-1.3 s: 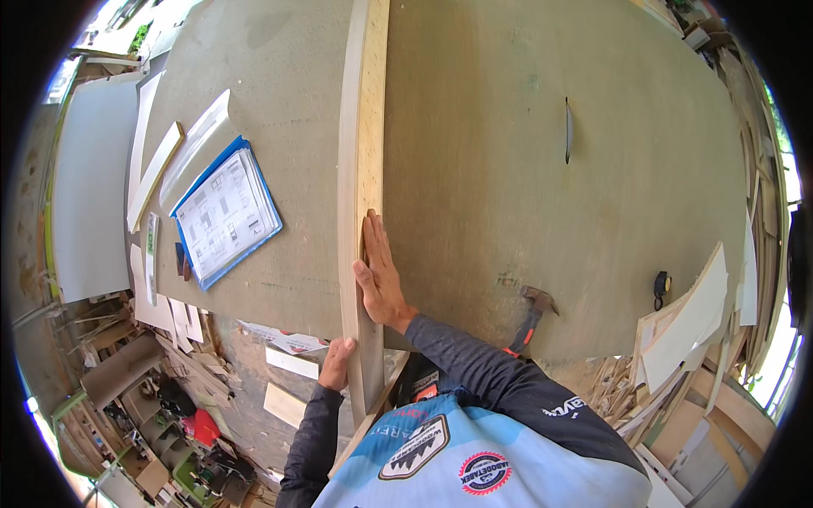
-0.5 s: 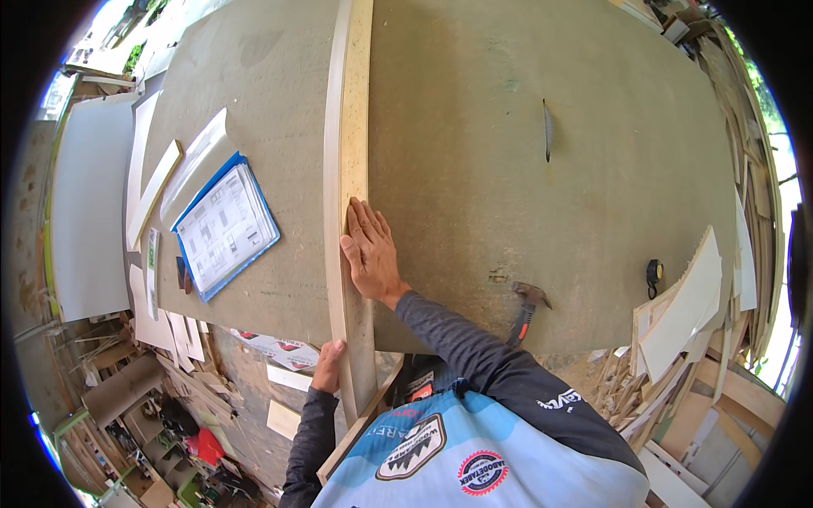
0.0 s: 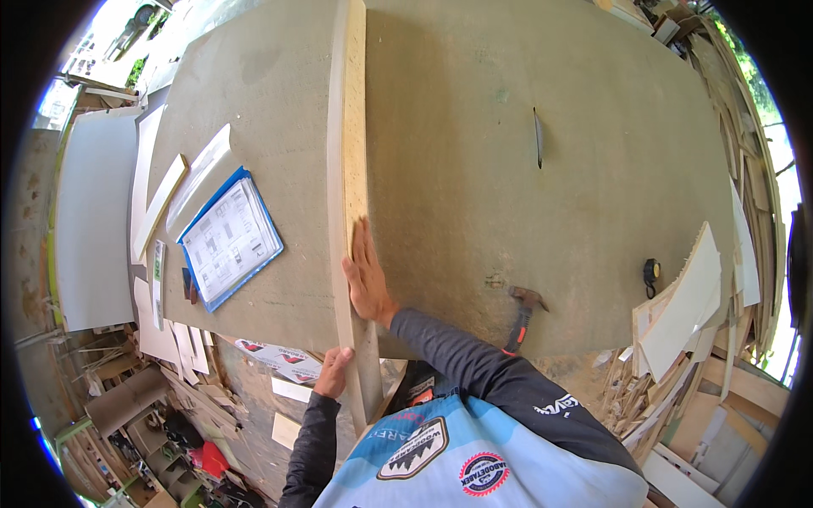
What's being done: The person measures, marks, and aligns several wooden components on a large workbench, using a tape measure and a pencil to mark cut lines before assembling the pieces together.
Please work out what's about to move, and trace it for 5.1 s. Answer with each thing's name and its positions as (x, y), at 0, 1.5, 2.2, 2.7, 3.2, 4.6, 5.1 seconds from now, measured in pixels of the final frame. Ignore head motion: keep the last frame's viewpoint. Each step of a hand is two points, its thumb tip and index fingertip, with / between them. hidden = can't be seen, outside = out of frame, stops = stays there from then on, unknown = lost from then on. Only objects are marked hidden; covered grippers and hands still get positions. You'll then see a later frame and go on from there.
long wooden guide board with nail holes: (349, 190) (339, 204) (332, 216) (314, 231) (428, 227) (305, 184) (331, 184)
left hand: (346, 351)/(358, 353) (336, 403)/(345, 400) (323, 383)/(335, 383) (315, 367)/(322, 356) (413, 363)/(392, 332) (337, 324)/(308, 291) (351, 289)/(323, 273)
right hand: (349, 257)/(359, 222) (351, 132)/(349, 125) (349, 259)/(347, 223) (341, 338)/(344, 312) (414, 255)/(429, 247) (306, 220)/(333, 184) (464, 210)/(467, 199)

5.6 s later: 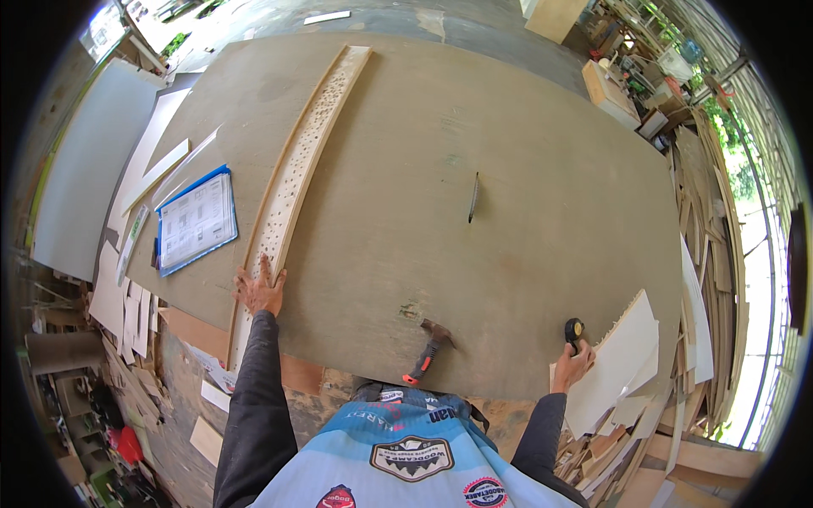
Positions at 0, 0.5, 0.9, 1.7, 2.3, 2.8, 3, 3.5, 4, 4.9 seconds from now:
long wooden guide board with nail holes: (286, 193) (297, 193) (296, 195) (308, 170) (312, 169) (297, 174) (293, 173) (288, 174) (286, 171) (280, 173)
black and yellow tape measure: (574, 330) (573, 328) (527, 301) (531, 227) (534, 226) (528, 225) (525, 223) stops
left hand: (284, 274)/(264, 256) (295, 279)/(274, 257) (337, 262)/(322, 244) (326, 181)/(329, 179) (295, 237)/(266, 200) (270, 315)/(235, 286) (265, 313)/(232, 283) (261, 311)/(227, 282) stops
right hand: (570, 347)/(585, 341) (561, 331)/(584, 320) (528, 300)/(530, 290) (528, 245)/(530, 226) (523, 230)/(523, 226) (519, 226)/(518, 222) (514, 224)/(514, 221) (509, 225)/(509, 221) stops

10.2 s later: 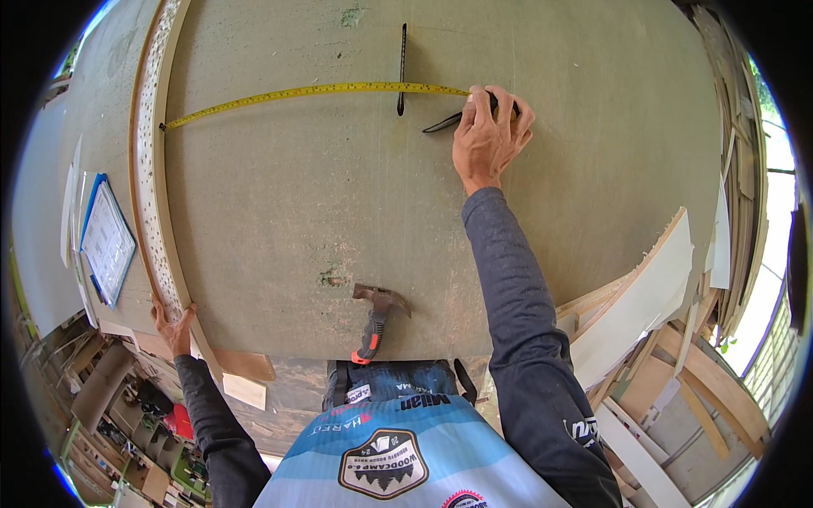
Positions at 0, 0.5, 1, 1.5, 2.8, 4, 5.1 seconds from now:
long wooden guide board with nail holes: (147, 149) (148, 148) (147, 147) (152, 150) (166, 192) (179, 181) (176, 170)
black and yellow tape measure: (492, 103) (491, 103) (491, 103) (493, 102) (146, 291) (138, 309) (138, 309)
claw hammer with black and orange handle: (377, 321) (377, 321) (377, 321) (377, 321) (377, 321) (207, 322) (188, 279)
left hand: (189, 309)/(151, 292) (189, 309)/(151, 292) (189, 309)/(151, 291) (194, 304)/(157, 290) (223, 275)/(176, 265) (181, 195)/(159, 174) (184, 199)/(160, 178)
right hand: (471, 105)/(470, 96) (471, 105)/(471, 95) (471, 105)/(470, 94) (472, 104)/(473, 94) (159, 300)/(145, 293) (215, 338)/(226, 329) (191, 296)/(212, 290)

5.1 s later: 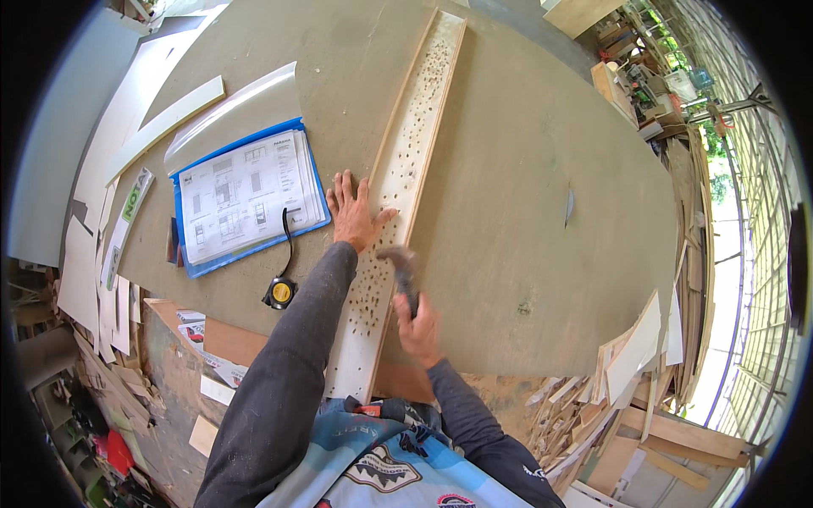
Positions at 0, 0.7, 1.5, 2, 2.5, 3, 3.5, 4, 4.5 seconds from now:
long wooden guide board with nail holes: (399, 184) (403, 169) (406, 143) (405, 140) (405, 137) (404, 134) (409, 139) (404, 161) (405, 162)
claw hammer with black and orange handle: (405, 281) (453, 179) (467, 58) (457, 67) (462, 65) (468, 49) (452, 69) (336, 129) (356, 140)
right hand: (397, 298)/(406, 302) (430, 194)/(440, 200) (459, 61)/(462, 80) (451, 69)/(462, 82) (456, 71)/(467, 83) (453, 58)/(463, 74) (446, 66)/(455, 81) (329, 147)/(342, 139) (512, 336)/(517, 332)

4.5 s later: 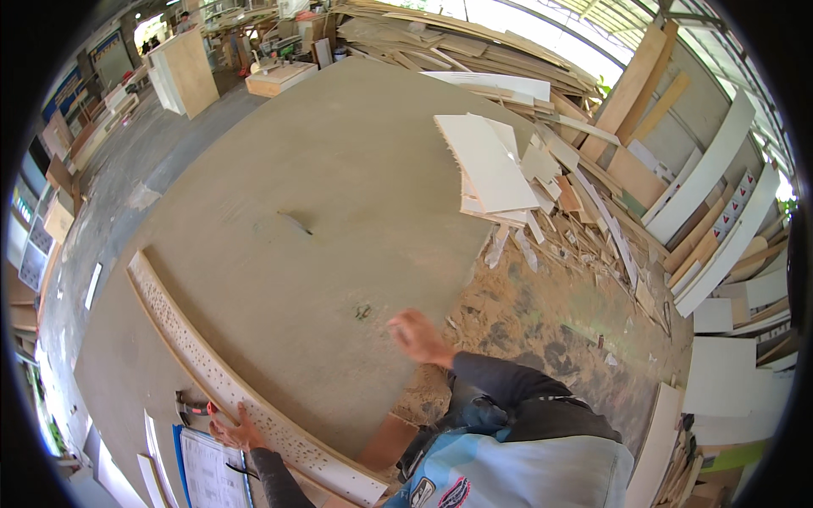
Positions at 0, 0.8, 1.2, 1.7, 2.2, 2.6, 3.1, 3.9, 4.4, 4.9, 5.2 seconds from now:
white rectangular laminated panel: (486, 160) (483, 169) (482, 179) (486, 200) (473, 206) (462, 215) (432, 208) (407, 231) (383, 287) (364, 329) (342, 342)
left hand: (236, 409)/(209, 412) (466, 229)/(454, 226) (443, 243)/(431, 238) (419, 271)/(411, 257) (435, 268)/(425, 263) (422, 286)/(410, 279) (380, 338)/(346, 326) (366, 357)/(341, 349) (302, 404)/(290, 400) (312, 376)/(287, 377) (388, 374)/(335, 349)
right hand: (394, 330)/(393, 322) (514, 218)/(514, 217) (512, 235)/(508, 228) (511, 278)/(491, 269) (490, 288)/(472, 275) (484, 246)/(479, 239) (460, 291)/(453, 280) (445, 312)/(436, 297) (436, 259)/(430, 250) (422, 295)/(418, 289) (407, 307)/(404, 307)

